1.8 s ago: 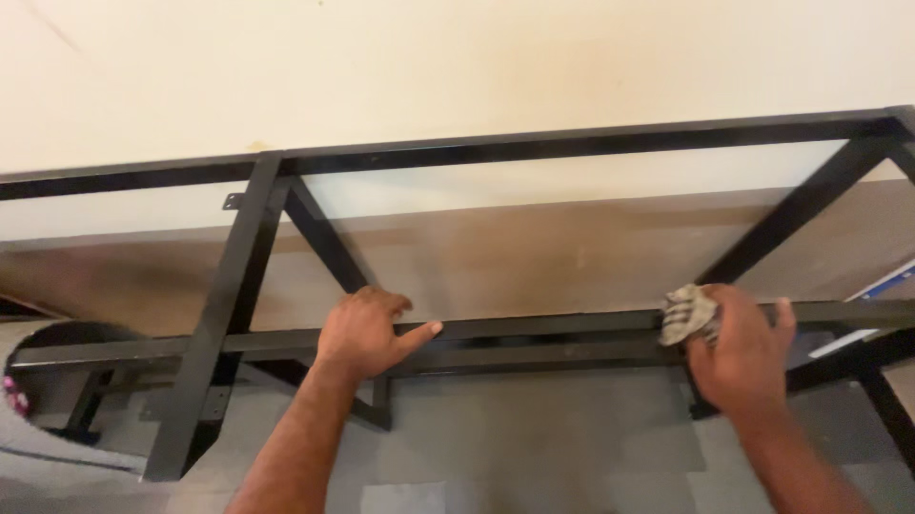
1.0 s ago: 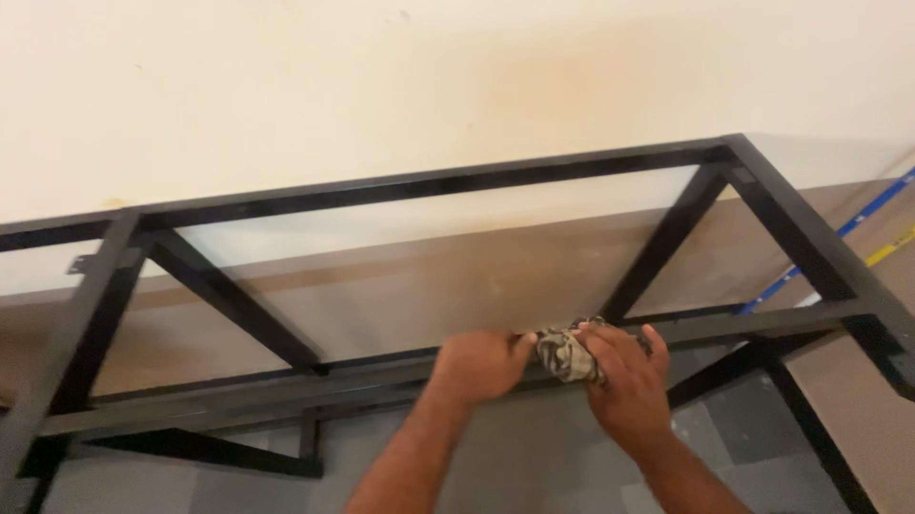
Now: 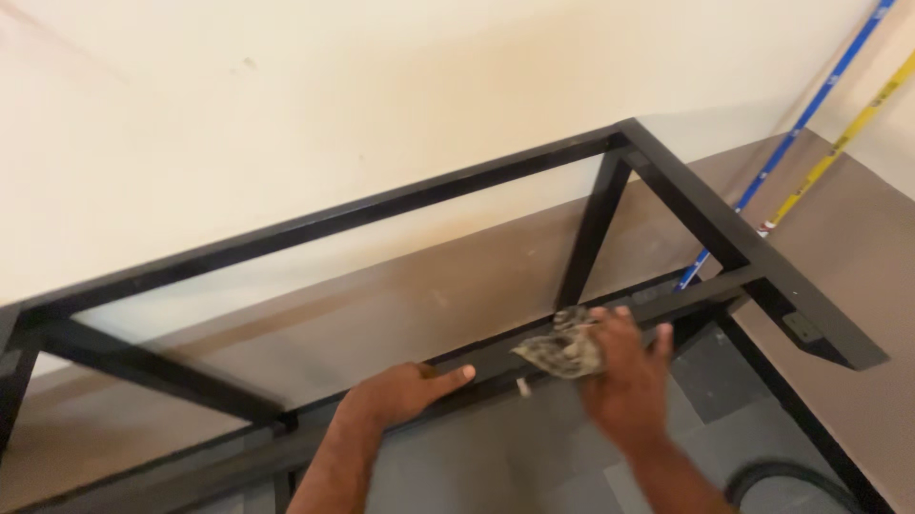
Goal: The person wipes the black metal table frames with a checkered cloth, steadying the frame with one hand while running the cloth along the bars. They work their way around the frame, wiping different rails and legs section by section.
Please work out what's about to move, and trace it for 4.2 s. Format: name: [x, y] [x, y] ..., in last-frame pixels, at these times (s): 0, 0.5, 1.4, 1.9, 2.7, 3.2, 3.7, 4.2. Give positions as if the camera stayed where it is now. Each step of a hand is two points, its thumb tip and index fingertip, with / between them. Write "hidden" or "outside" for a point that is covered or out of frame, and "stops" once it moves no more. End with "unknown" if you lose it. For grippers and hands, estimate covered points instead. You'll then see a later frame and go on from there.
checkered cloth: [562, 348] [692, 280] [677, 235] [700, 265] [721, 276] [646, 226] [732, 226] [787, 239]
left hand: [470, 372]/[433, 389] [479, 381]/[458, 378] [688, 316]/[642, 320] [683, 304]/[633, 303] [690, 301]/[638, 314] [636, 279]/[585, 266] [715, 242]/[698, 235] [837, 172]/[818, 156]
right hand: [590, 359]/[590, 327] [705, 292]/[738, 266] [702, 235]/[703, 209] [729, 273]/[723, 230] [749, 277]/[739, 237] [671, 226]/[660, 185] [753, 209]/[715, 179] [755, 263]/[724, 245]

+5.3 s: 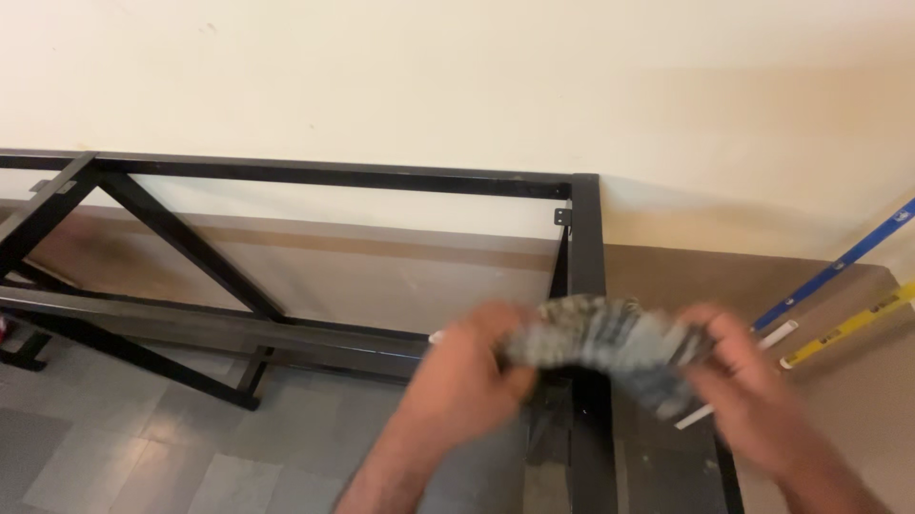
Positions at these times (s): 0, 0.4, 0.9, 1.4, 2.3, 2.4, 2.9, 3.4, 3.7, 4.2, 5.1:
checkered cloth: [608, 344] [557, 362] [576, 295] [584, 309] [600, 292] [592, 284] [569, 258] [577, 305] [603, 280] [579, 251] [583, 263]
left hand: [521, 367]/[535, 325] [588, 445]/[583, 393] [577, 344]/[579, 319] [557, 340]/[560, 312] [578, 338]/[582, 313] [577, 339]/[582, 313] [577, 338]/[572, 332] [576, 326]/[562, 330] [595, 347]/[565, 329] [605, 375]/[568, 310] [623, 374]/[556, 286]
right hand: [685, 365]/[670, 330] [603, 394]/[605, 346] [597, 321]/[604, 286] [577, 345]/[582, 302] [585, 338]/[605, 288] [582, 323]/[609, 277] [577, 236]/[619, 216] [613, 295]/[616, 299] [648, 256]/[651, 237] [579, 234]/[581, 212] [595, 271]/[578, 244]

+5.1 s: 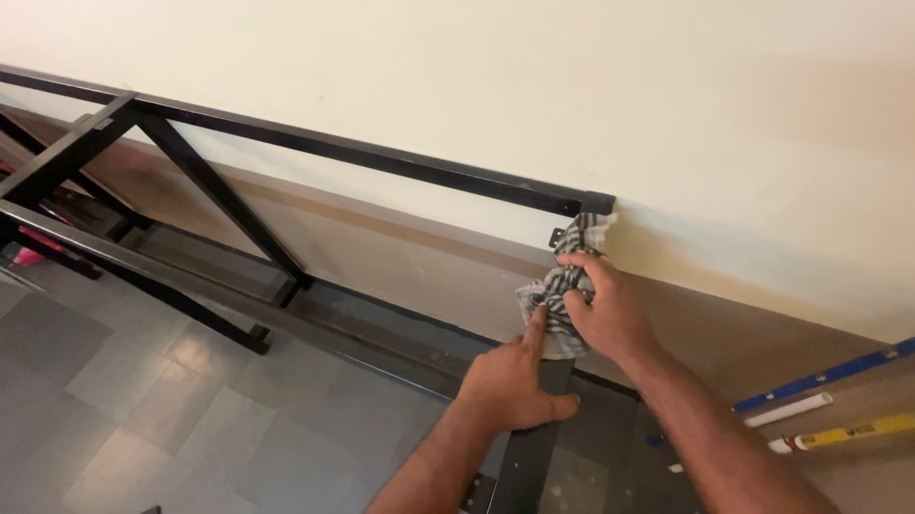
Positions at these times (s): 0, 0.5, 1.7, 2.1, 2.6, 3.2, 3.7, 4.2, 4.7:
checkered cloth: [566, 283] [574, 253] [563, 306] [584, 267] [572, 358] [594, 318] [599, 502] [632, 373] [626, 269]
left hand: [571, 408]/[528, 302] [574, 404]/[533, 299] [583, 406]/[542, 343] [588, 394]/[547, 327] [530, 327]/[529, 309] [541, 357]/[524, 350] [578, 392]/[552, 395] [575, 433]/[563, 431] [511, 379]/[507, 350]
right hand: [576, 294]/[566, 262] [574, 242]/[580, 201] [576, 301]/[609, 307] [599, 238]/[594, 253] [572, 374]/[602, 333] [603, 320]/[638, 289] outside/[646, 485] [661, 351]/[689, 349] [650, 243]/[692, 241]

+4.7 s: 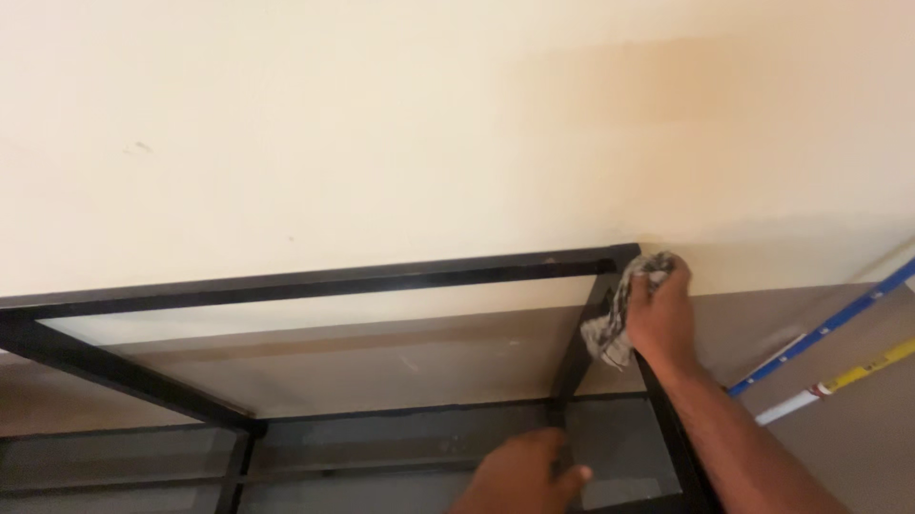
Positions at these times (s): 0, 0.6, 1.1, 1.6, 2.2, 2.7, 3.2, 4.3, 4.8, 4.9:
checkered cloth: [620, 310] [569, 292] [570, 291] [535, 292] [583, 287] [530, 277] [418, 276] [360, 323] [342, 289] [335, 296]
left hand: [585, 476]/[553, 439] [454, 322]/[457, 273] [456, 318]/[458, 274] [451, 321]/[457, 271] [450, 323]/[457, 273] [367, 325]/[378, 275] [289, 334]/[306, 279] [255, 331]/[261, 281] [248, 334]/[258, 283] [248, 332]/[259, 281]
right hand: [636, 280]/[663, 265] [561, 293]/[583, 253] [517, 300]/[566, 272] [528, 282]/[586, 272] [527, 298]/[563, 252] [512, 310]/[501, 262] [395, 312]/[386, 272] [402, 304]/[379, 270] [314, 318]/[306, 282] [339, 314]/[323, 282]

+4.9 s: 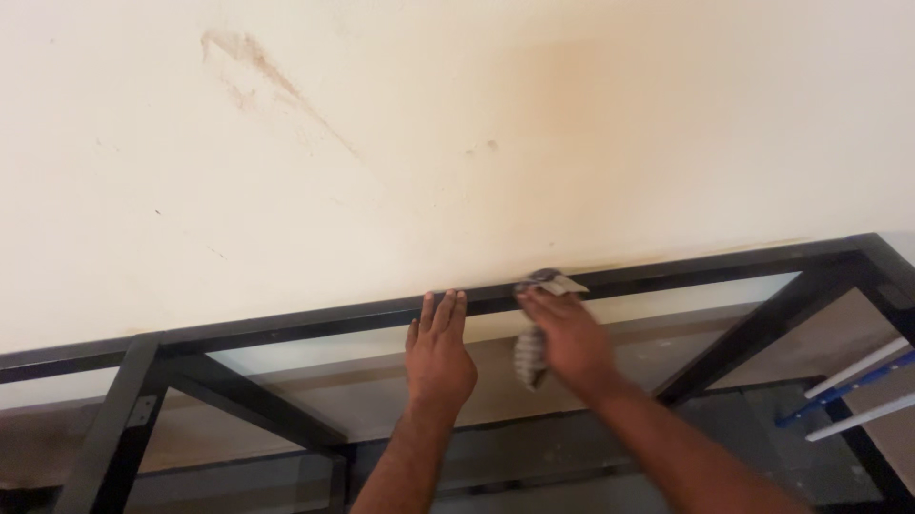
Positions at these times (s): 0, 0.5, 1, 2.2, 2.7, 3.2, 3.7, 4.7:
checkered cloth: [543, 303] [550, 298] [517, 355] [459, 317] [516, 304] [391, 353] [298, 335] [242, 339]
left hand: [450, 346]/[457, 292] [451, 351]/[453, 294] [505, 341]/[508, 331] [379, 351]/[392, 310] [340, 362]/[351, 317] [290, 352]/[280, 314] [198, 379]/[135, 363] [183, 415]/[119, 366]
right hand: [548, 322]/[529, 290] [528, 327]/[508, 289] [541, 303]/[520, 287] [441, 326]/[442, 295] [509, 313]/[521, 289] [409, 326]/[412, 299] [300, 346]/[299, 320] [252, 346]/[252, 322]

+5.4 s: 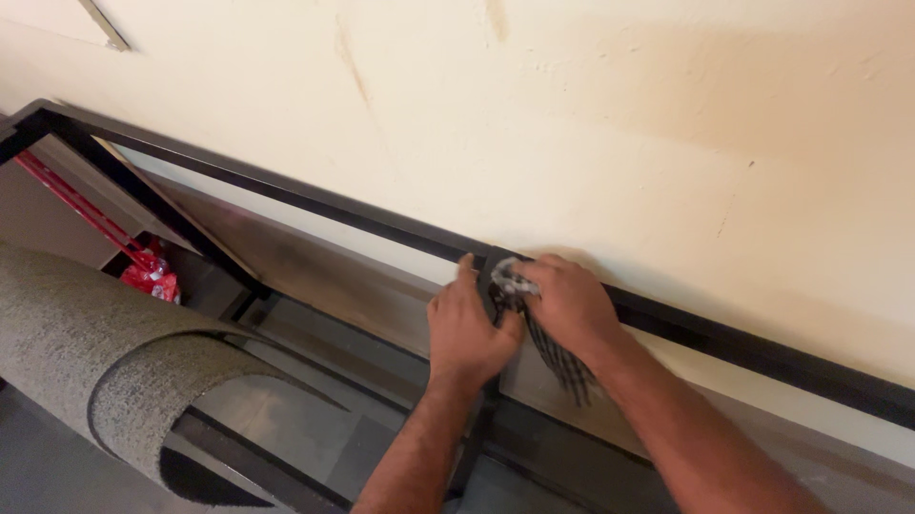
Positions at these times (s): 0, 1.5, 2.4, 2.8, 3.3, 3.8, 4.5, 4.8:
checkered cloth: [520, 297] [482, 291] [483, 343] [482, 344] [474, 342] [467, 403] [445, 326] [418, 429]
left hand: [509, 313]/[465, 256] [429, 285]/[438, 270] [432, 276]/[441, 269] [436, 275]/[437, 265] [440, 403]/[406, 374] [442, 405]/[409, 376] [436, 436]/[401, 360] [416, 467]/[382, 413]
right hand: [529, 294]/[518, 265] [489, 301]/[473, 273] [484, 303]/[472, 280] [478, 292]/[475, 275] [461, 303]/[454, 275] [447, 339]/[452, 314] [435, 314]/[454, 295] [393, 390]/[412, 372]

